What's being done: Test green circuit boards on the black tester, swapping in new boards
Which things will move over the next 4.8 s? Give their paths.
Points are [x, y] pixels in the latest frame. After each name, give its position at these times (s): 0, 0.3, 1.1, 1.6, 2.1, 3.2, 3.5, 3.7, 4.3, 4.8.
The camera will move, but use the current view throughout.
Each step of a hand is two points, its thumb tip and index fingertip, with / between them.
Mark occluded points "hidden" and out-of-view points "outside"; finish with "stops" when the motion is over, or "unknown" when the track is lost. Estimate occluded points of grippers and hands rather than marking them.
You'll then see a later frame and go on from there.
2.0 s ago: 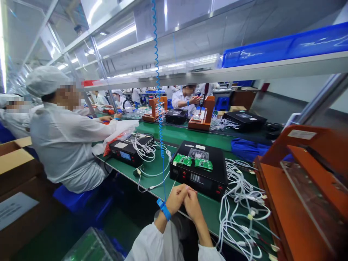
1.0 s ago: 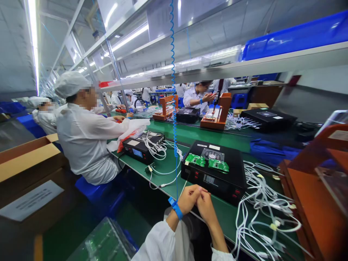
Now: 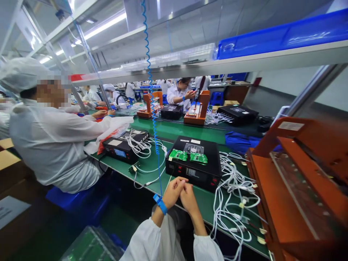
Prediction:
left hand: [185, 180]/[189, 180] [187, 181]/[190, 179] [185, 180]/[192, 184] [186, 181]/[186, 171] [186, 179]/[188, 174] [184, 179]/[190, 182] [185, 180]/[192, 183] [185, 180]/[193, 185] stops

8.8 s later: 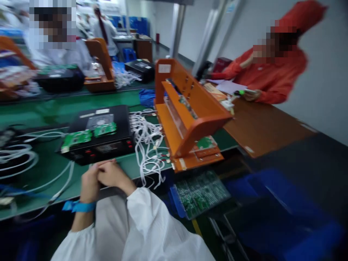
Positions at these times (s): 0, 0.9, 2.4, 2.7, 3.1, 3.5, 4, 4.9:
right hand: [96, 173]/[99, 180] [94, 170]/[93, 180] [91, 172]/[95, 178] [90, 172]/[93, 179] [92, 172]/[93, 180] [92, 172]/[92, 180] [92, 171]/[93, 180] [89, 168]/[90, 177]

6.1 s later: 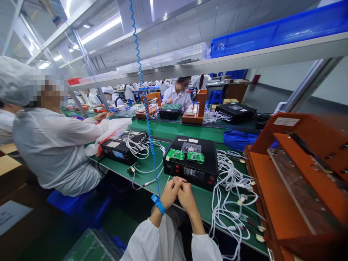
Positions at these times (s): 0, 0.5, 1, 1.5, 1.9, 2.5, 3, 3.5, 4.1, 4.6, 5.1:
right hand: [173, 179]/[169, 183] [173, 178]/[170, 186] [173, 179]/[169, 185] [173, 179]/[170, 186] [173, 179]/[170, 187] [174, 179]/[170, 186] [176, 181]/[170, 187] [178, 183]/[171, 185] [180, 183]/[174, 180] [180, 183]/[174, 180] [181, 186]/[174, 184]

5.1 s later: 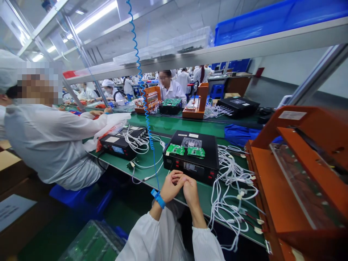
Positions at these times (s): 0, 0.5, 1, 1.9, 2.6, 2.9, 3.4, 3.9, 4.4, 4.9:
left hand: [186, 177]/[184, 174] [177, 172]/[183, 174] [172, 168]/[183, 174] [173, 169]/[184, 176] [176, 169]/[185, 175] [179, 171]/[185, 176] [181, 173]/[185, 173] [182, 173]/[185, 174] [178, 177]/[185, 174] [180, 176]/[183, 179]
right hand: [181, 181]/[174, 179] [180, 180]/[181, 187] [182, 183]/[182, 187] [182, 182]/[182, 187] [182, 182]/[182, 186] [181, 181]/[182, 186] [175, 175]/[175, 176] [176, 176]/[174, 175] [181, 178]/[180, 178] unknown

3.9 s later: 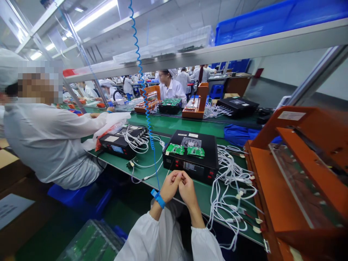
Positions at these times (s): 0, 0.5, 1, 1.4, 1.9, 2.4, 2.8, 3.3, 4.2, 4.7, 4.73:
left hand: [181, 173]/[185, 174] [178, 177]/[184, 173] [180, 176]/[183, 179] [180, 179]/[177, 185] [178, 180]/[177, 184] [178, 180]/[175, 185] [177, 179]/[175, 184] [179, 180]/[180, 181] [178, 175]/[175, 180] [178, 181]/[174, 183] [178, 181]/[174, 183]

